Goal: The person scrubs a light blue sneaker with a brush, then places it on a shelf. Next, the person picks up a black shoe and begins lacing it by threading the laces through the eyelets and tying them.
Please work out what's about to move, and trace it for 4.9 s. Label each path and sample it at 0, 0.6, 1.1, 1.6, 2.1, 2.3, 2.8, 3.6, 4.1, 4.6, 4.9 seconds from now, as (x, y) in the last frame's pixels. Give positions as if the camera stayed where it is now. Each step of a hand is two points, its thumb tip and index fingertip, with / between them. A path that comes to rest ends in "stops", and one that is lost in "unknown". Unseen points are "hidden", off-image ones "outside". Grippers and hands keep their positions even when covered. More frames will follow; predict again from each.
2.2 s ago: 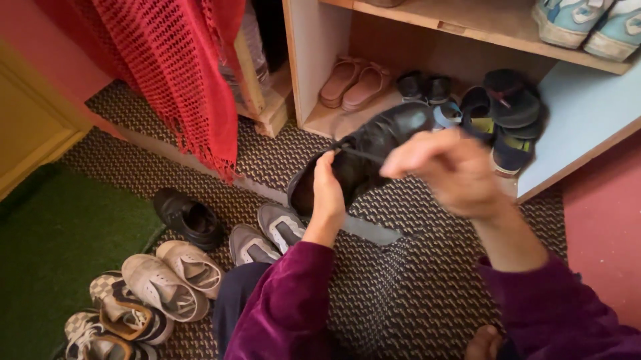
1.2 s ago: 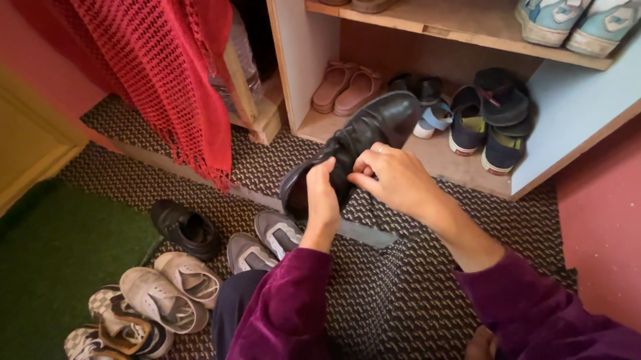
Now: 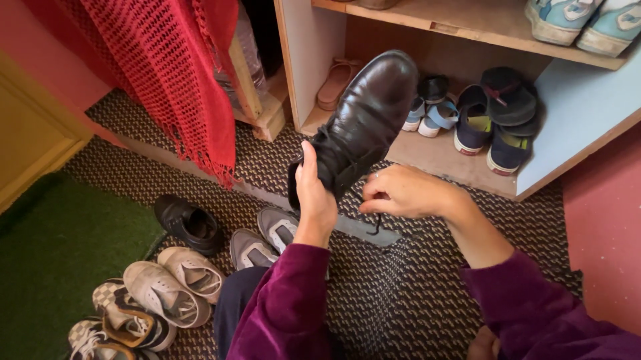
black leather shoe: (356, 125) (355, 118) (360, 126) (362, 126) (352, 126) (352, 120) (350, 119) (361, 129) (361, 130) (380, 164) (380, 171)
black shoelace: (377, 218) (374, 218) (363, 218) (360, 204) (359, 210) (359, 213) (358, 213) (359, 209) (359, 198) (354, 141) (361, 156)
left hand: (303, 144)/(326, 139) (297, 144)/(324, 138) (305, 144)/(329, 149) (308, 147)/(336, 144) (326, 147)/(336, 144) (307, 146)/(327, 137) (302, 144)/(331, 134) (316, 148)/(346, 139) (352, 165)/(356, 155) (382, 182)/(381, 170) (370, 168)/(374, 165)
right hand: (361, 214)/(372, 210) (360, 214)/(370, 209) (356, 215)/(370, 210) (358, 210)/(370, 205) (357, 214)/(371, 208) (353, 216)/(367, 210) (354, 217)/(362, 210) (359, 188)/(368, 180) (361, 159)/(362, 158) (366, 146)/(367, 148) (368, 146)/(367, 149)

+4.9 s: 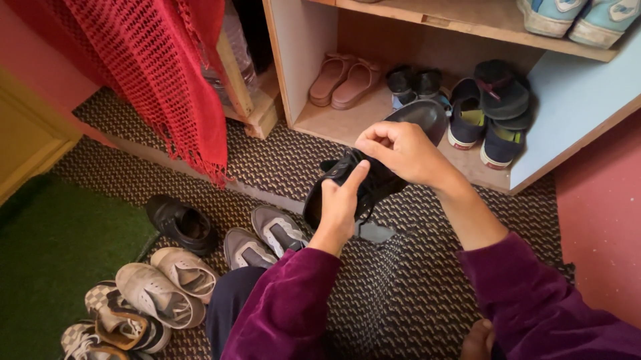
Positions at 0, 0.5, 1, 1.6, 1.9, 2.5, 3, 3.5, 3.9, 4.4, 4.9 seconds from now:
black leather shoe: (375, 168) (354, 139) (344, 129) (367, 145) (377, 162) (381, 164) (388, 173) (381, 172) (362, 141) (346, 137) (339, 128)
black shoelace: (356, 153) (354, 211) (353, 193) (351, 160) (350, 138) (353, 124) (347, 114) (346, 123) (358, 205) (359, 207) (371, 208)
left hand: (365, 165)/(368, 162) (322, 149)/(335, 151) (351, 165)/(348, 152) (375, 186)/(369, 180) (381, 189)/(378, 173) (383, 193)/(384, 172) (390, 200)/(389, 185) (371, 170)/(379, 170) (345, 152)/(351, 158) (314, 143)/(337, 142) (298, 147)/(321, 134)
right hand: (362, 143)/(362, 146) (357, 198)/(361, 190) (358, 188)/(362, 181) (356, 153)/(358, 150) (360, 142)/(360, 148) (360, 132)/(359, 137) (361, 131)/(358, 135) (356, 135)/(357, 131) (359, 176)/(366, 173) (355, 191)/(358, 186) (363, 204)/(359, 204)

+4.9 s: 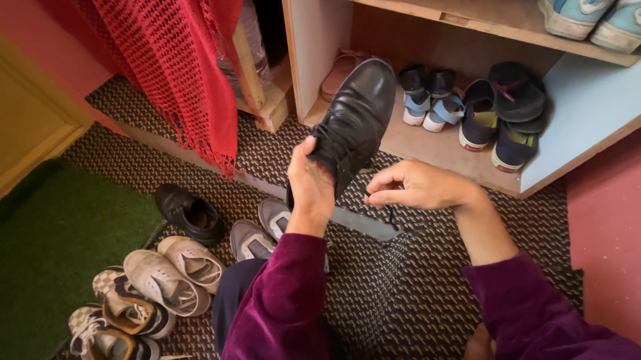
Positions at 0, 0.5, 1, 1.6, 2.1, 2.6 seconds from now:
black leather shoe: (351, 124) (350, 114) (348, 114) (333, 117) (340, 123) (334, 117)
black shoelace: (381, 206) (364, 198) (363, 192) (376, 162) (386, 149) (384, 169)
left hand: (309, 142)/(332, 130) (339, 154)/(340, 137) (343, 158)/(344, 134) (335, 150)/(330, 130) (332, 154)/(338, 147) (340, 156)/(336, 139)
right hand: (372, 202)/(368, 201) (369, 206)/(368, 207) (368, 207)/(374, 203) (376, 175)/(372, 171) (360, 167)/(358, 162) (362, 162)/(362, 154)

